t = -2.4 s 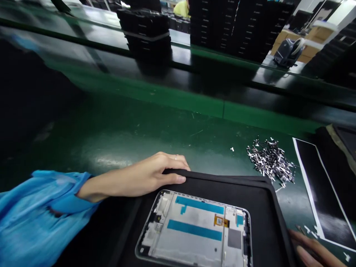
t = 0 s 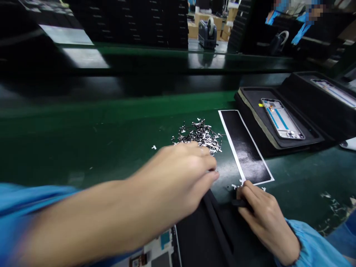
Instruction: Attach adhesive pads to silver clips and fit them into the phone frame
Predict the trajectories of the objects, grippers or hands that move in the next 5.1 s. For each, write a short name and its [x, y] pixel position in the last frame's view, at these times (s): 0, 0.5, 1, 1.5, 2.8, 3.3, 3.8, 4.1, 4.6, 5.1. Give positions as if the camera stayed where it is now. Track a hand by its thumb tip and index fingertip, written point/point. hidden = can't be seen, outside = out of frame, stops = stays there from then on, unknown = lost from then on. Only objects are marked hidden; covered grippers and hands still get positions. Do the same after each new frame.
black tweezers: [240, 202] [284, 191] [270, 196] [269, 207] [312, 184] [311, 182] [313, 210] [305, 209] [301, 203] [302, 205]
left hand: [215, 180]/[214, 180] [248, 182]/[248, 191] [240, 185]/[247, 191] [236, 201]/[240, 210] [249, 206]/[262, 198] [249, 204]/[261, 196] [239, 220]/[257, 210] [242, 211]/[257, 207] [241, 212]/[249, 212] [243, 212]/[250, 213]
right hand: [246, 201]/[241, 209] [254, 189]/[250, 197] [244, 202]/[241, 205] [267, 197]/[262, 201] [288, 181]/[290, 179] [292, 178]/[292, 179] [286, 207]/[284, 207] [278, 204]/[276, 204] [273, 204]/[272, 203] [274, 205]/[273, 204]

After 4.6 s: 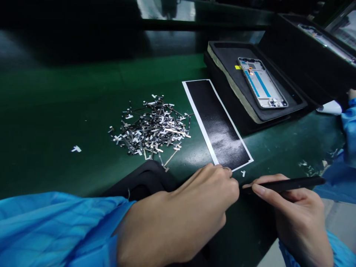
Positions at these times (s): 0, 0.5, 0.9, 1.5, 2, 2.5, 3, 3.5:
black tweezers: [285, 185] [286, 188] [287, 190] [287, 190] [287, 190] [289, 190] [286, 192] [249, 223]
left hand: [218, 208]/[228, 205] [219, 209]/[229, 206] [220, 208]/[230, 205] [222, 210]/[230, 208] [218, 204]/[227, 206] [221, 204]/[230, 199] [220, 206]/[231, 204] [210, 227]/[229, 203]
right hand: [254, 190]/[253, 187] [255, 192]/[254, 190] [254, 196]/[254, 191] [251, 193]/[251, 190] [251, 192]/[251, 191] [252, 191]/[252, 189] [251, 194]/[250, 193] [248, 216]/[231, 211]

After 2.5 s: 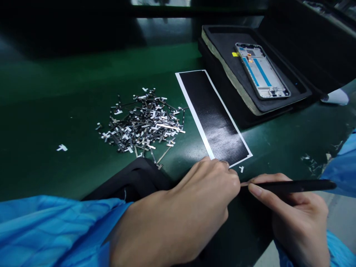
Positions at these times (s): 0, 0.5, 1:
black tweezers: [290, 187] [287, 189] [247, 222]
left hand: [218, 202]/[227, 196] [216, 205]/[229, 201] [206, 226]/[226, 201]
right hand: [250, 188]/[251, 186] [249, 191]/[249, 190] [246, 213]/[229, 209]

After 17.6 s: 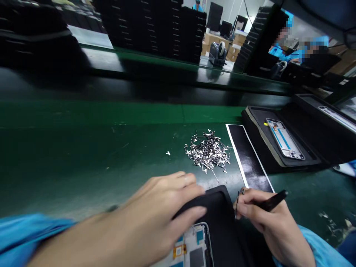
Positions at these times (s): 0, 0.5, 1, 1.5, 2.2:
black tweezers: [268, 204] [275, 214] [278, 216] [279, 211] [248, 206]
small thin metal clip: [239, 202] [238, 203] [239, 202] [244, 197] [210, 207]
left hand: [200, 207]/[202, 215] [247, 198]/[242, 202] [246, 194]/[240, 198] [252, 198]/[253, 208] [201, 212]/[203, 228]
right hand: [235, 202]/[236, 214] [240, 206]/[237, 219] [243, 219]/[236, 220] [244, 212]/[241, 215] [217, 205]/[218, 214]

